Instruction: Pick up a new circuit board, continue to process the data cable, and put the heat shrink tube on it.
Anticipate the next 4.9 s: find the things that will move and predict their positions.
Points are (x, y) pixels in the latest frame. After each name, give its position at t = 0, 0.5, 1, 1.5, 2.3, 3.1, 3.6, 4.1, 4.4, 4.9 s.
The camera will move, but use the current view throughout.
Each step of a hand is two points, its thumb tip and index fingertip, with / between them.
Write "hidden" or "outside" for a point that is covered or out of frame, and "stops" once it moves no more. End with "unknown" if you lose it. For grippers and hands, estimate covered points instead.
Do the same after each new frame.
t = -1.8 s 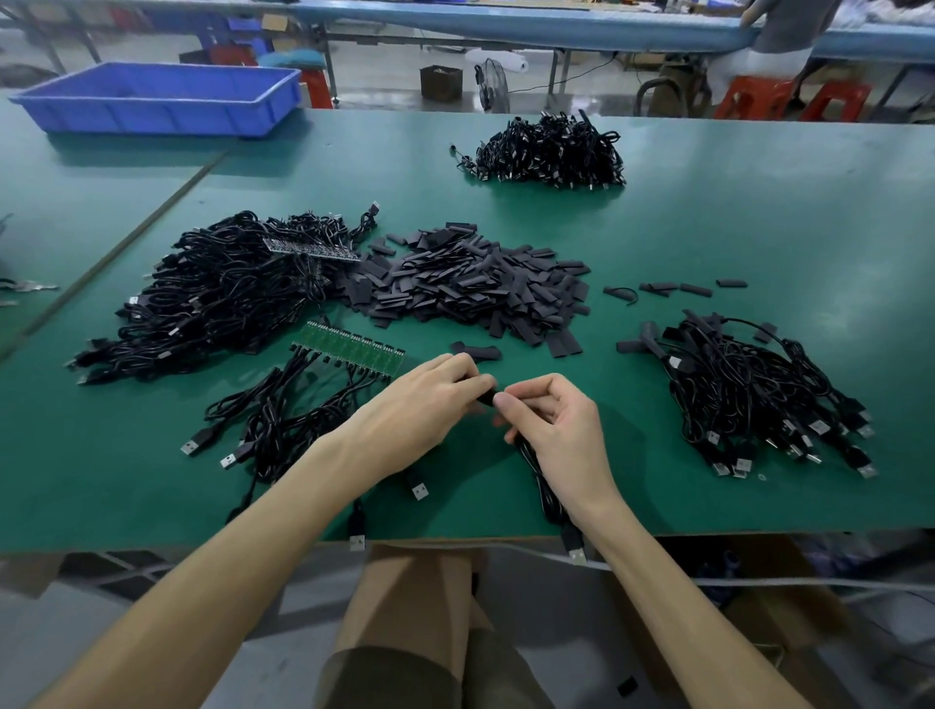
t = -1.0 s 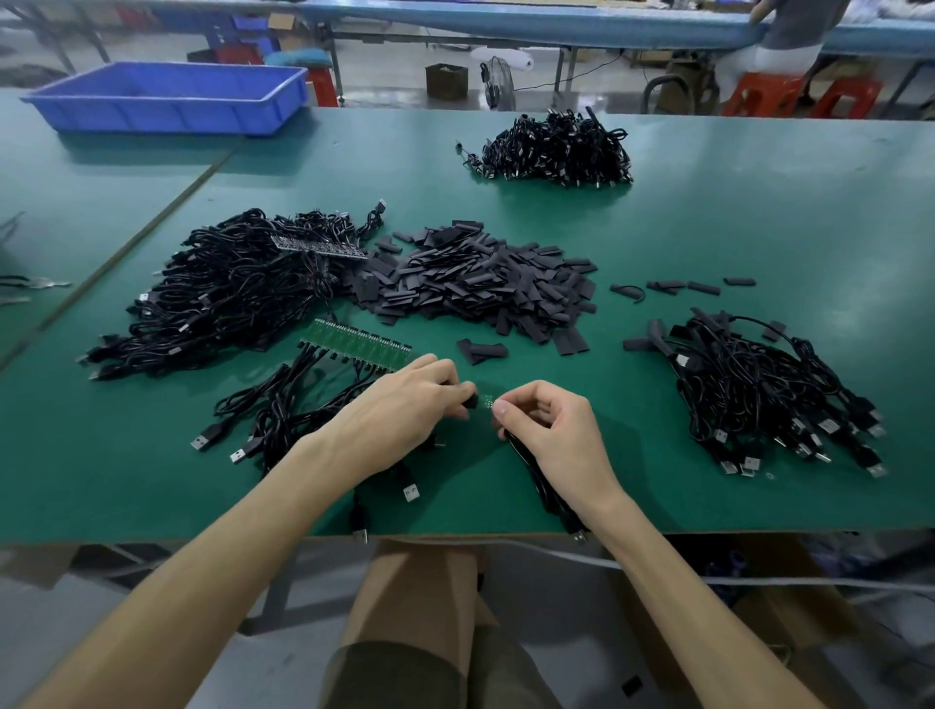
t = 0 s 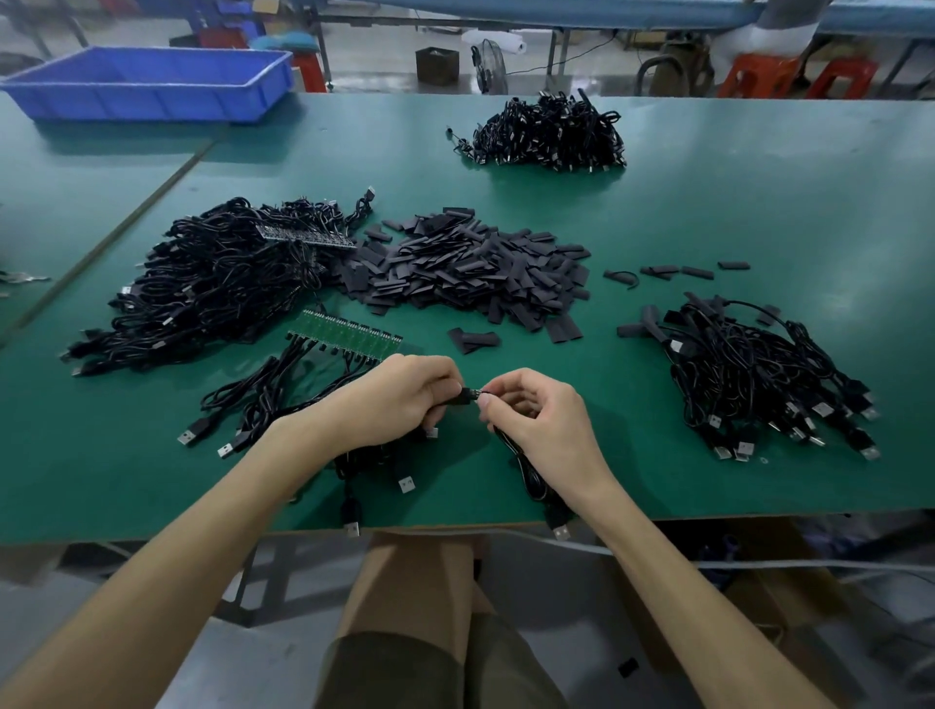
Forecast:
black heat shrink tube: (462, 396) (455, 396) (463, 392) (481, 393) (480, 394) (479, 403) (474, 399) (464, 388) (471, 398) (463, 395)
left hand: (452, 383)/(453, 401) (463, 406)/(463, 409) (472, 394)/(476, 383) (476, 401)/(471, 393) (477, 405)/(476, 387) (469, 404)/(475, 420) (474, 407)/(481, 414) (464, 399)/(477, 379) (465, 405)/(479, 386) (472, 411)/(470, 392)

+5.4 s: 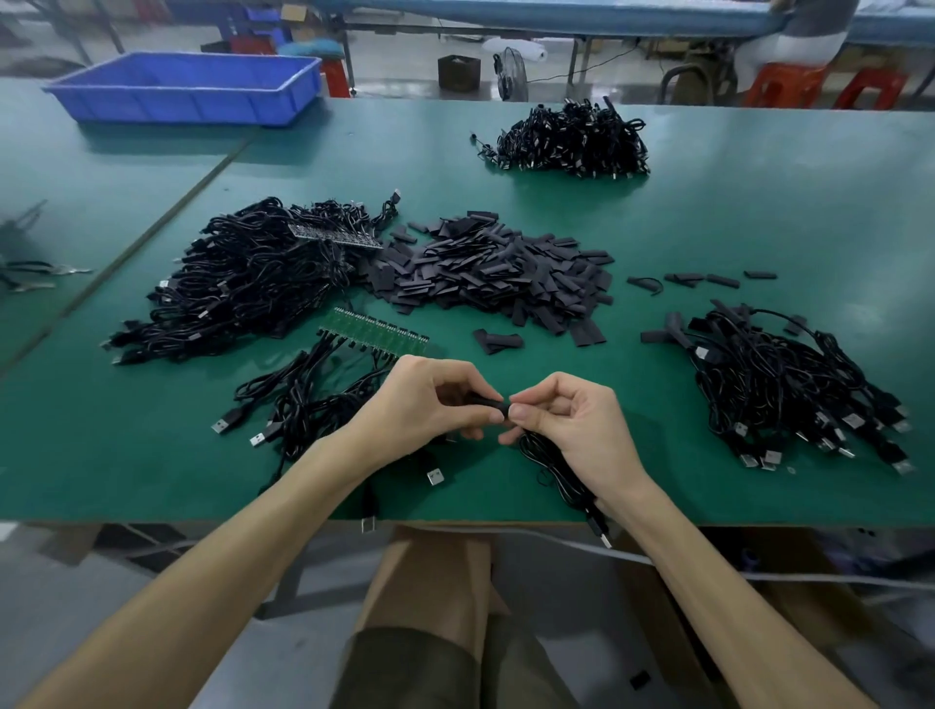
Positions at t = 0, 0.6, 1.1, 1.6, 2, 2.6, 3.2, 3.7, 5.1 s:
black bundled USB cable with small circuit board: (560, 472) (555, 466) (542, 463) (542, 459) (546, 462) (552, 459) (556, 461) (554, 461) (558, 469)
black heat shrink tube: (488, 403) (488, 403) (486, 387) (484, 381) (482, 375) (481, 386) (495, 392) (493, 390) (495, 397)
left hand: (501, 415)/(497, 401) (504, 413)/(495, 404) (499, 402)/(495, 396) (497, 385)/(478, 399) (501, 373)/(472, 397) (491, 398)/(497, 383) (490, 397)/(492, 383) (485, 391)/(488, 381) (490, 403)/(504, 382)
right hand: (509, 411)/(516, 408) (506, 413)/(514, 409) (496, 405)/(496, 417) (500, 399)/(494, 407) (497, 413)/(498, 414) (511, 396)/(506, 406) (509, 391)/(509, 411) (507, 386)/(505, 408) (506, 393)/(504, 413)

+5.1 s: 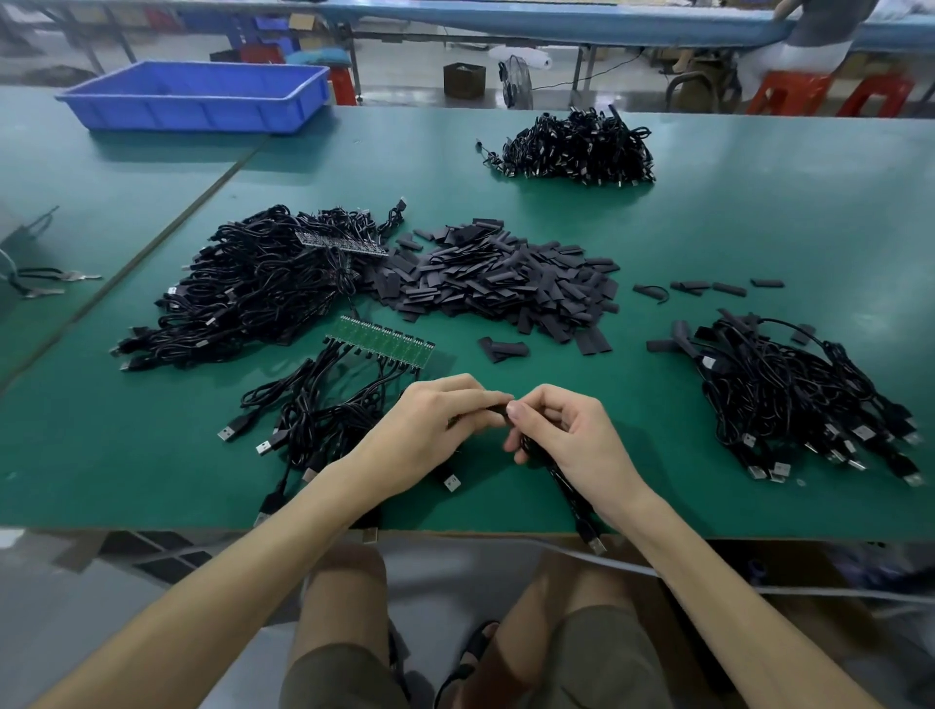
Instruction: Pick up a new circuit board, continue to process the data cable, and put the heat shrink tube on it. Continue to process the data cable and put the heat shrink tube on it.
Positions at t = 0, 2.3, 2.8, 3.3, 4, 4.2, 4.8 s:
black bundled USB cable with small circuit board: (562, 482) (737, 406) (735, 409) hidden hidden hidden hidden
black heat shrink tube: (500, 409) (662, 348) hidden hidden hidden hidden hidden
green circuit board strip with attached cables: (380, 342) (380, 342) (380, 342) (380, 342) (380, 342) (380, 347) (472, 369)
black bundled USB cable with small circuit board: hidden (408, 430) (408, 430) (408, 430) (408, 430) (408, 430) (470, 466)
left hand: (495, 415)/(508, 394) (740, 386)/(713, 394) (712, 412)/(708, 385) (563, 326)/(562, 335) (525, 378)/(521, 375) (438, 339)/(435, 325) (515, 383)/(506, 365)

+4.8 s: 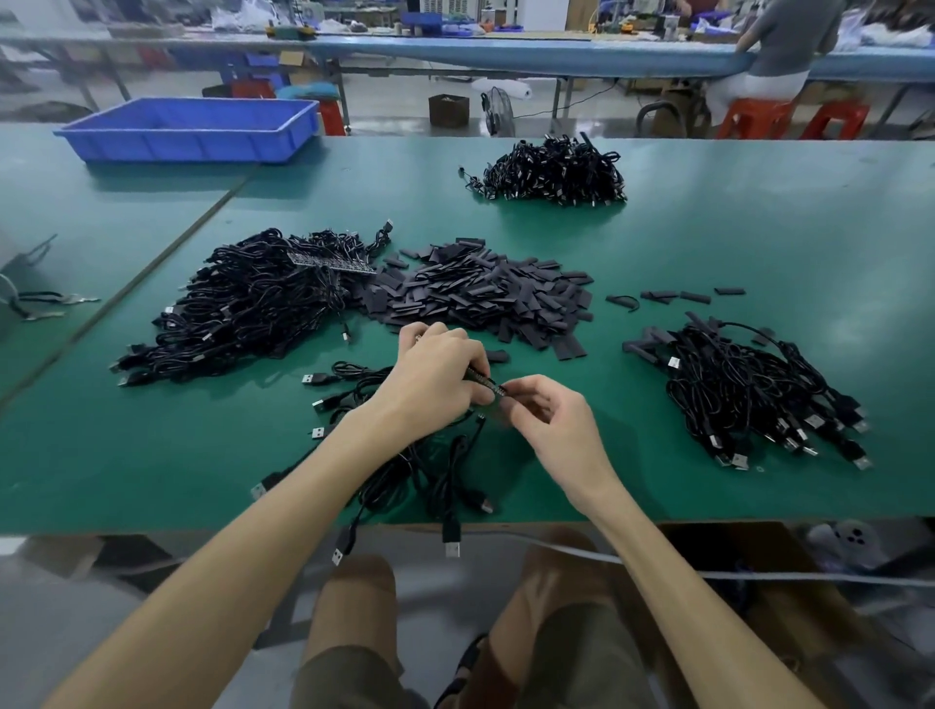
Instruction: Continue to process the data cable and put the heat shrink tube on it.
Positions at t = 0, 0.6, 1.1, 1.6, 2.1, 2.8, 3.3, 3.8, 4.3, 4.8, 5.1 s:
green circuit board strip with attached cables: (453, 371) (454, 371) (452, 370) (444, 361) (356, 357) stops
black bundled USB cable with small circuit board: (454, 465) (455, 462) (461, 458) (470, 459) (495, 435) (496, 433) (505, 442) (511, 448) (511, 456) stops
black heat shrink tube: hidden hidden hidden hidden (479, 359) (493, 352) (503, 357) (503, 362) (494, 377) (501, 390) (494, 391)
left hand: (494, 385)/(485, 368) (497, 379)/(490, 370) (497, 376)/(489, 369) (489, 370)/(477, 362) (416, 365)/(428, 342) (493, 341)/(499, 330) (491, 360)/(500, 351) (491, 366)/(499, 357) (476, 372)/(490, 362) (499, 392)/(494, 386) (487, 390)/(494, 393)
right hand: (502, 401)/(500, 393) (491, 399)/(505, 404) (493, 397)/(508, 405) (503, 396)/(512, 402) (563, 370)/(547, 367) (528, 379)/(515, 359) (537, 377)/(535, 375) (532, 382)/(525, 384) (517, 388)/(508, 392) (515, 384)/(517, 388) (512, 380)/(510, 393)

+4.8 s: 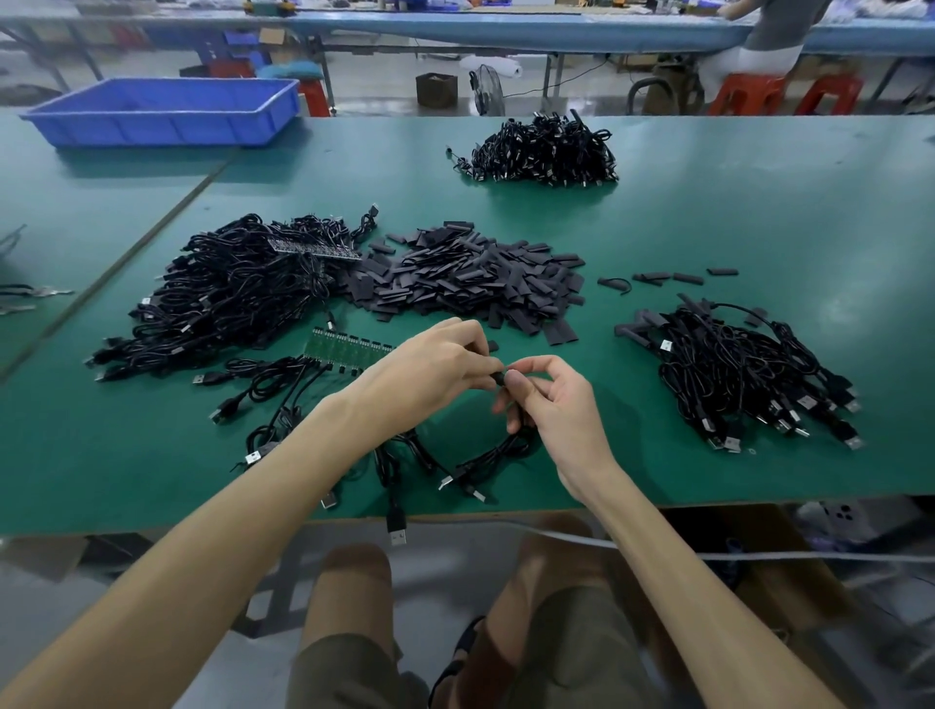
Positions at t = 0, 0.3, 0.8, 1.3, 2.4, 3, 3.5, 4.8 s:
black bundled USB cable with small circuit board: (505, 449) (505, 448) (517, 454) (517, 455) (522, 465) stops
black heat shrink tube: (495, 377) (487, 378) (474, 391) (473, 395) (476, 408) (479, 403) (478, 408) (470, 415)
left hand: (493, 380)/(488, 373) (481, 377)/(488, 381) (472, 391)/(472, 400) (473, 394)/(472, 398) (474, 408)/(478, 399) (476, 405)/(476, 399) (474, 411)/(476, 404) (471, 417)/(469, 415)
right hand: (509, 371)/(511, 376) (506, 367)/(504, 380) (489, 398)/(489, 387) (483, 403)/(482, 392) (480, 416)/(493, 407) (483, 412)/(495, 403) (481, 416)/(495, 407) (471, 427)/(485, 415)

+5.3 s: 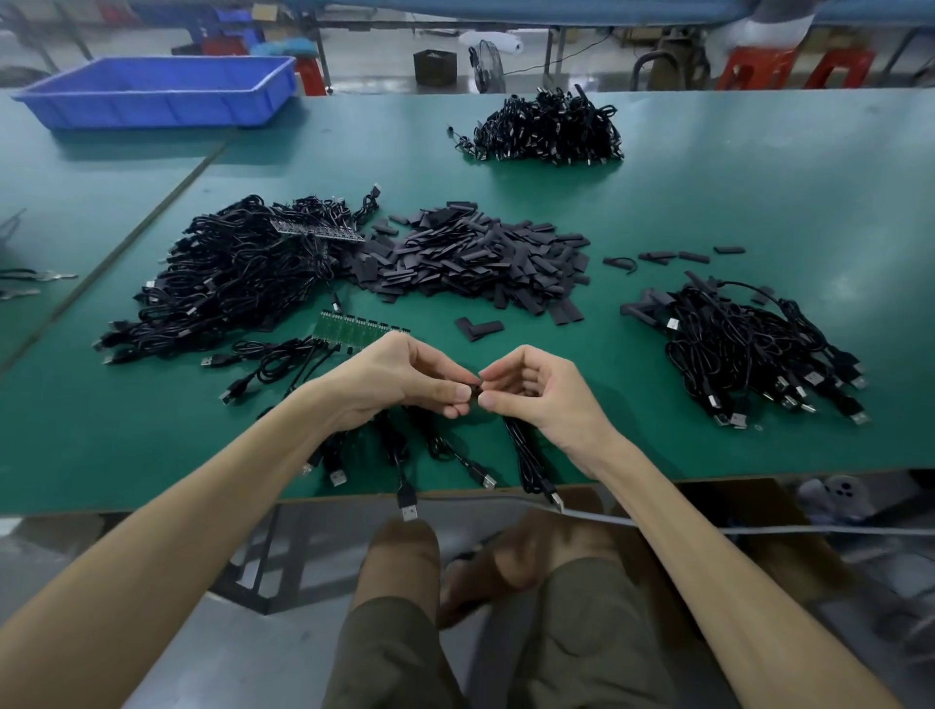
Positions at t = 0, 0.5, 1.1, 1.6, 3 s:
black heat shrink tube: (473, 393) (469, 393) (469, 398) (470, 398) (467, 372)
left hand: (466, 398)/(472, 389) (459, 399)/(467, 389) (462, 403)/(471, 391) (463, 403)/(472, 391) (453, 368)/(467, 353)

